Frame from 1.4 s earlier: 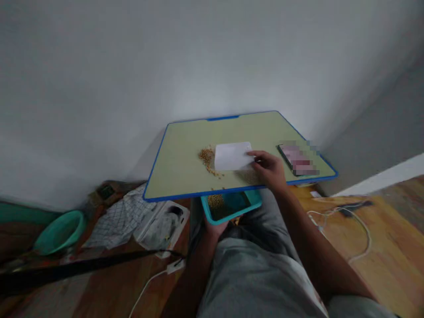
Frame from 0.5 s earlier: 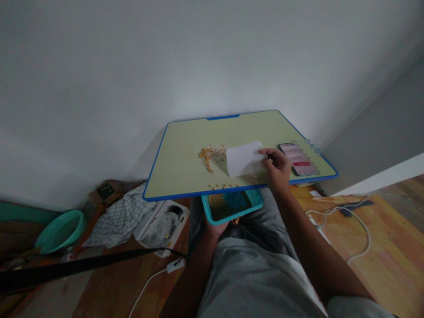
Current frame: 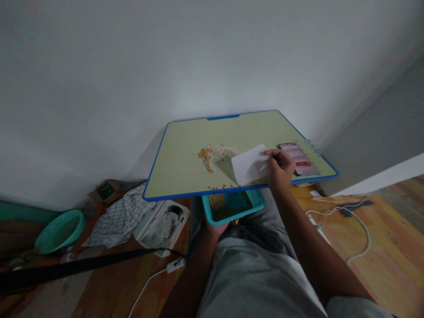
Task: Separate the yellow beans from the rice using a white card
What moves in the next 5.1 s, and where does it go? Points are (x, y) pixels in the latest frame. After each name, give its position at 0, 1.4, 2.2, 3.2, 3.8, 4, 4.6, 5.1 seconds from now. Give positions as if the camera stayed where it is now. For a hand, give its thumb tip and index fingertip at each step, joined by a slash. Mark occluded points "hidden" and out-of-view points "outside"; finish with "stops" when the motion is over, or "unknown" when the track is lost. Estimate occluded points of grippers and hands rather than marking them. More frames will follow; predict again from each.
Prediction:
white card: (251, 165) (243, 166) (237, 165) (230, 170) (226, 171) (228, 167) (239, 158) (231, 166)
right hand: (268, 161)/(265, 155) (260, 162)/(257, 156) (253, 163)/(251, 158) (243, 170)/(242, 165) (241, 173)/(239, 167) (243, 169)/(241, 163) (250, 166)/(252, 159) (245, 173)/(242, 166)

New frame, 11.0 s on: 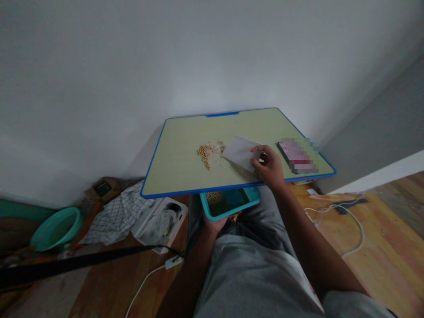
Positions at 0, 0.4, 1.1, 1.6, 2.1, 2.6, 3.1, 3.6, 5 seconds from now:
white card: (242, 154) (240, 154) (236, 157) (234, 158) (232, 161) (231, 170) (233, 154) (227, 147) (223, 148)
right hand: (251, 162)/(253, 153) (250, 162)/(253, 154) (246, 165)/(248, 157) (245, 167)/(246, 159) (244, 169)/(244, 161) (243, 173)/(241, 166) (244, 162)/(246, 154) (239, 154)/(237, 144) (237, 156)/(231, 145)

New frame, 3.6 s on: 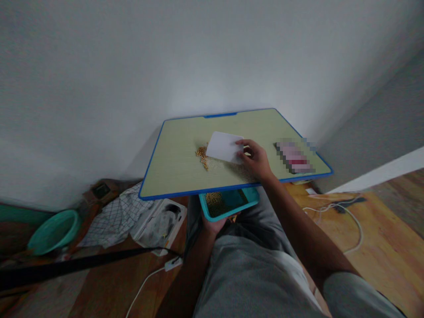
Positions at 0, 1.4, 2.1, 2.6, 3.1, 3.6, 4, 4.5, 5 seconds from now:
white card: (225, 148) (221, 149) (218, 150) (214, 151) (213, 152) (214, 152) (214, 154) stops
right hand: (237, 154)/(236, 145) (235, 156)/(230, 146) (235, 160)/(227, 147) (232, 160)/(223, 147) (232, 162)/(223, 149) (232, 162)/(223, 149) stops

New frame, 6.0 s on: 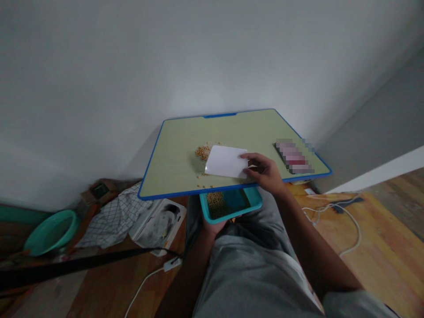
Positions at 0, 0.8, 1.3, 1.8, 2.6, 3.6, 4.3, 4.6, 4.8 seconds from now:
white card: (227, 162) (224, 166) (224, 170) (224, 164) (214, 173) (221, 158) (219, 162) stops
right hand: (243, 172)/(241, 159) (240, 176)/(237, 164) (241, 177)/(237, 167) (241, 174)/(237, 162) (233, 177)/(225, 168) (237, 168)/(234, 157) (237, 170)/(231, 159) stops

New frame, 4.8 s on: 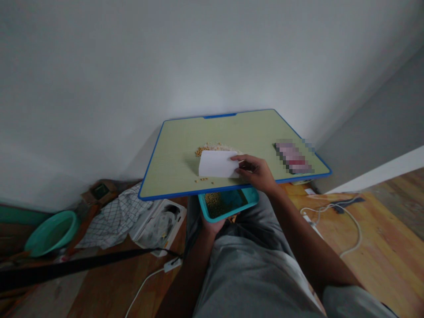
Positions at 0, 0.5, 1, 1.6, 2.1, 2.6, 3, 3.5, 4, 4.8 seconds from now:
white card: (219, 163) (218, 166) (217, 166) (212, 167) (209, 168) (209, 171) (209, 172) (209, 173) stops
right hand: (236, 172)/(230, 160) (236, 173)/(230, 162) (235, 174)/(229, 162) (231, 174)/(223, 164) (227, 175)/(220, 165) (228, 176)/(220, 167) (228, 176)/(220, 167) (227, 177)/(220, 168) stops

